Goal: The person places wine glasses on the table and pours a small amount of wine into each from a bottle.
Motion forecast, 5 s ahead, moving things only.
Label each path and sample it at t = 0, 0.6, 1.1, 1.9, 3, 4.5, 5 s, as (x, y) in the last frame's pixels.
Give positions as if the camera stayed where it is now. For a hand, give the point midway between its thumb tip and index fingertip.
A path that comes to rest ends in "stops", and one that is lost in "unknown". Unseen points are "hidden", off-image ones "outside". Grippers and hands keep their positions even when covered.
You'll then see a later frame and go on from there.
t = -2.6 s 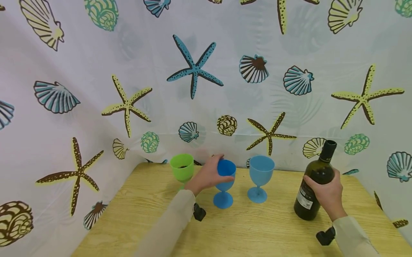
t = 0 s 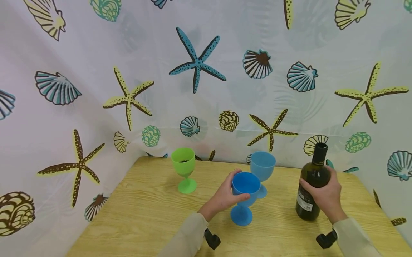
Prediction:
dark green wine bottle: (313, 186) (308, 189) (305, 192) (309, 190) (313, 183) (315, 178) (315, 178)
right hand: (290, 167) (279, 176) (273, 181) (270, 181) (273, 179) stops

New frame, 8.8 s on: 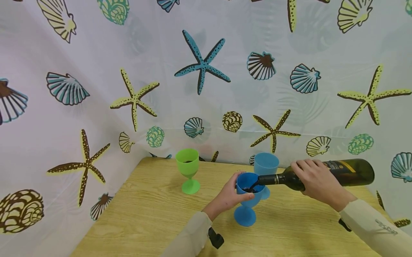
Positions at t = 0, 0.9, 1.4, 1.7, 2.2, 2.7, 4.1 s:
dark green wine bottle: (319, 176) (319, 176) (317, 175) (317, 170) (312, 175) (313, 186) (310, 187)

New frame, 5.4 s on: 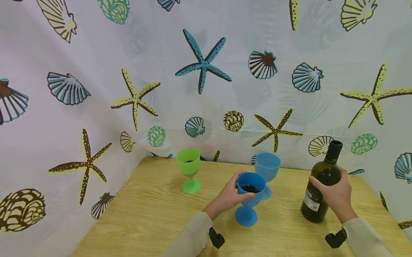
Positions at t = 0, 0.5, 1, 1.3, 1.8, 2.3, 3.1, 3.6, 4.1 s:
dark blue plastic goblet: (249, 196) (249, 196) (250, 195) (248, 191) (238, 182) (233, 175) (226, 170) (228, 166) (229, 165)
dark green wine bottle: (321, 186) (323, 185) (323, 184) (323, 184) (323, 185) (323, 185) (323, 186) (321, 177) (321, 175)
left hand: (235, 176) (235, 176) (235, 175) (233, 172) (225, 163) (218, 158) (213, 153) (214, 151) (218, 146)
right hand: (300, 166) (302, 166) (302, 167) (302, 166) (303, 166) (303, 167) (304, 167) (303, 158) (303, 156)

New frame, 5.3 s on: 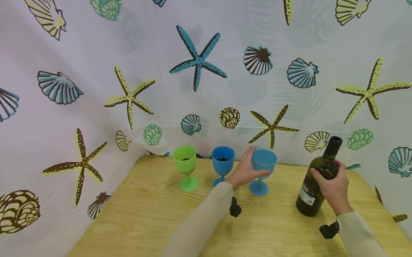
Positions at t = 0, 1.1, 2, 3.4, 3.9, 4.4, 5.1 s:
light blue plastic goblet: (263, 169) (262, 171) (252, 184) (245, 194) stops
dark green wine bottle: (319, 181) (319, 180) (318, 181) (313, 184) (307, 187) (307, 186) (309, 182)
left hand: (246, 155) (245, 155) (236, 166) (229, 174) stops
right hand: (300, 159) (300, 160) (299, 161) (285, 169) (273, 176) (267, 176) (267, 177)

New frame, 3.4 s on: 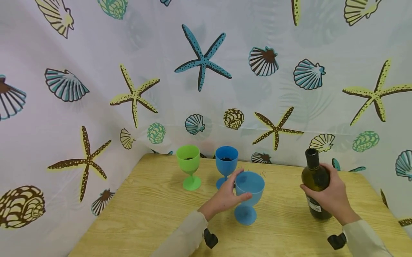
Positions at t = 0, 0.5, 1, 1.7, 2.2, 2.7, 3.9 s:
dark green wine bottle: (317, 186) (312, 188) (312, 188) (314, 183) (316, 180) (317, 177) hidden
right hand: (289, 170) (277, 177) (271, 177) stops

